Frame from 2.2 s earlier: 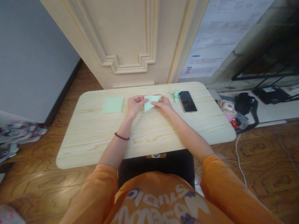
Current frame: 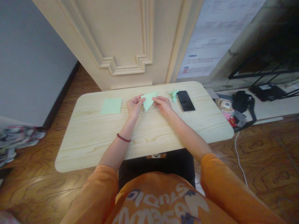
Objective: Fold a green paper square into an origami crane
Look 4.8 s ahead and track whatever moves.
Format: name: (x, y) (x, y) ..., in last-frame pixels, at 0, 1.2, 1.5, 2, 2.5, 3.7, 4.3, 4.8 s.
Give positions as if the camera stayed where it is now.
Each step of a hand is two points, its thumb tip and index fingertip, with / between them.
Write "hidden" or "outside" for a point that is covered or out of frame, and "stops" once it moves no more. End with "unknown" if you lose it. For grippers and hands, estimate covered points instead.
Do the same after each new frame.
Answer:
green origami paper sheet: (149, 100) (147, 101) (147, 101) (149, 101) (147, 99) (145, 96) (144, 96) (143, 95)
left hand: (146, 98)/(143, 96) (145, 98)/(141, 96) (146, 98)/(142, 96) (147, 99)/(143, 95) (144, 96)/(139, 94) (141, 94)/(136, 94) (140, 94)/(134, 94) (138, 94)/(133, 94)
right hand: (151, 98)/(154, 99) (161, 91)/(164, 94) (155, 92)/(156, 97) (156, 92)/(157, 100) (149, 96)/(151, 105) (144, 102)/(148, 108) (142, 105)/(147, 110) (142, 108)/(147, 112)

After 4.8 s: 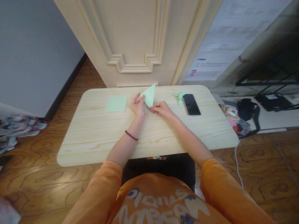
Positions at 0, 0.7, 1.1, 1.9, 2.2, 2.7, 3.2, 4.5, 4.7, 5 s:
green origami paper sheet: (149, 95) (147, 94) (148, 95) (159, 93) (158, 93) (156, 94) (162, 92) (155, 97) (154, 98) (153, 99)
left hand: (145, 94)/(139, 93) (142, 94)/(137, 93) (143, 93)/(138, 92) (156, 102)/(152, 97) (153, 100)/(150, 94) (155, 101)/(151, 96) (144, 95)/(141, 92) (149, 98)/(148, 93) (147, 100)/(147, 92) (150, 100)/(148, 93)
right hand: (148, 109)/(152, 112) (148, 109)/(150, 112) (150, 106)/(152, 110) (161, 97)/(162, 100) (159, 99)/(161, 101) (157, 98)/(159, 102) (162, 95)/(164, 99) (161, 98)/(160, 99) (161, 97)/(160, 99) (159, 99)/(160, 101)

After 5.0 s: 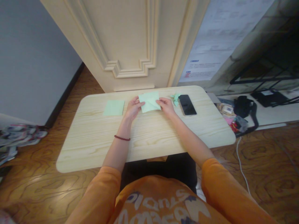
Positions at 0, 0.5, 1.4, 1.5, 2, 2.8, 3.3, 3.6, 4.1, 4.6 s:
green origami paper sheet: (149, 101) (149, 103) (154, 97) (154, 98) (151, 99) (154, 97) (153, 98) stops
left hand: (146, 103)/(144, 96) (149, 104)/(147, 102) (146, 103)/(150, 102) (151, 106)/(150, 99) (153, 105)/(148, 101) (146, 100)/(146, 94) (146, 99)/(146, 96) (150, 105)/(148, 99) (148, 104)/(140, 97) (149, 105)/(148, 99)
right hand: (155, 101)/(156, 103) (156, 100)/(158, 97) (155, 101)/(157, 101) (155, 101)/(157, 101) (153, 104)/(159, 95) (159, 99)/(162, 96) (157, 100)/(158, 99) (156, 100)/(157, 100) stops

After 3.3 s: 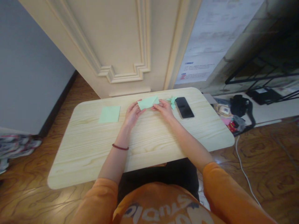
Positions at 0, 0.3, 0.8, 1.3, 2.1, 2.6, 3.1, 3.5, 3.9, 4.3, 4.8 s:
green origami paper sheet: (149, 103) (148, 104) (147, 104) (148, 102) (147, 105) (147, 108) (146, 104) (145, 108) (146, 110) (145, 107) (150, 104)
left hand: (141, 104)/(141, 101) (146, 109)/(144, 104) (144, 109)/(136, 102) (146, 110)/(144, 104) (144, 111)/(144, 109) (143, 112)/(146, 111) (142, 107)/(142, 103) (143, 107)/(136, 98) (145, 108)/(136, 98) (146, 111)/(140, 100) (150, 112)/(144, 100)
right hand: (153, 104)/(155, 103) (152, 105)/(154, 104) (153, 108)/(154, 105) (153, 105)/(154, 106) (151, 108)/(151, 107) (152, 111)/(149, 111) (152, 113)/(145, 107) (156, 113)/(146, 106) (151, 113)/(147, 110) (150, 111)/(150, 109) (152, 105)/(158, 103)

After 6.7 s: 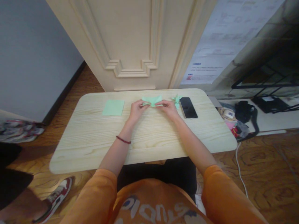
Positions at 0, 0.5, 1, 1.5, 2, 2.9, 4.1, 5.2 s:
left hand: (150, 106)/(150, 104) (148, 106)/(153, 103) (147, 107)/(153, 105) (151, 108)/(147, 94) (151, 107)/(150, 106) (154, 107)/(151, 103) (155, 107)/(149, 98) (153, 103)/(152, 106)
right hand: (156, 107)/(156, 105) (158, 106)/(155, 105) (159, 107)/(153, 105) (155, 106)/(156, 98) (156, 105)/(156, 104) stops

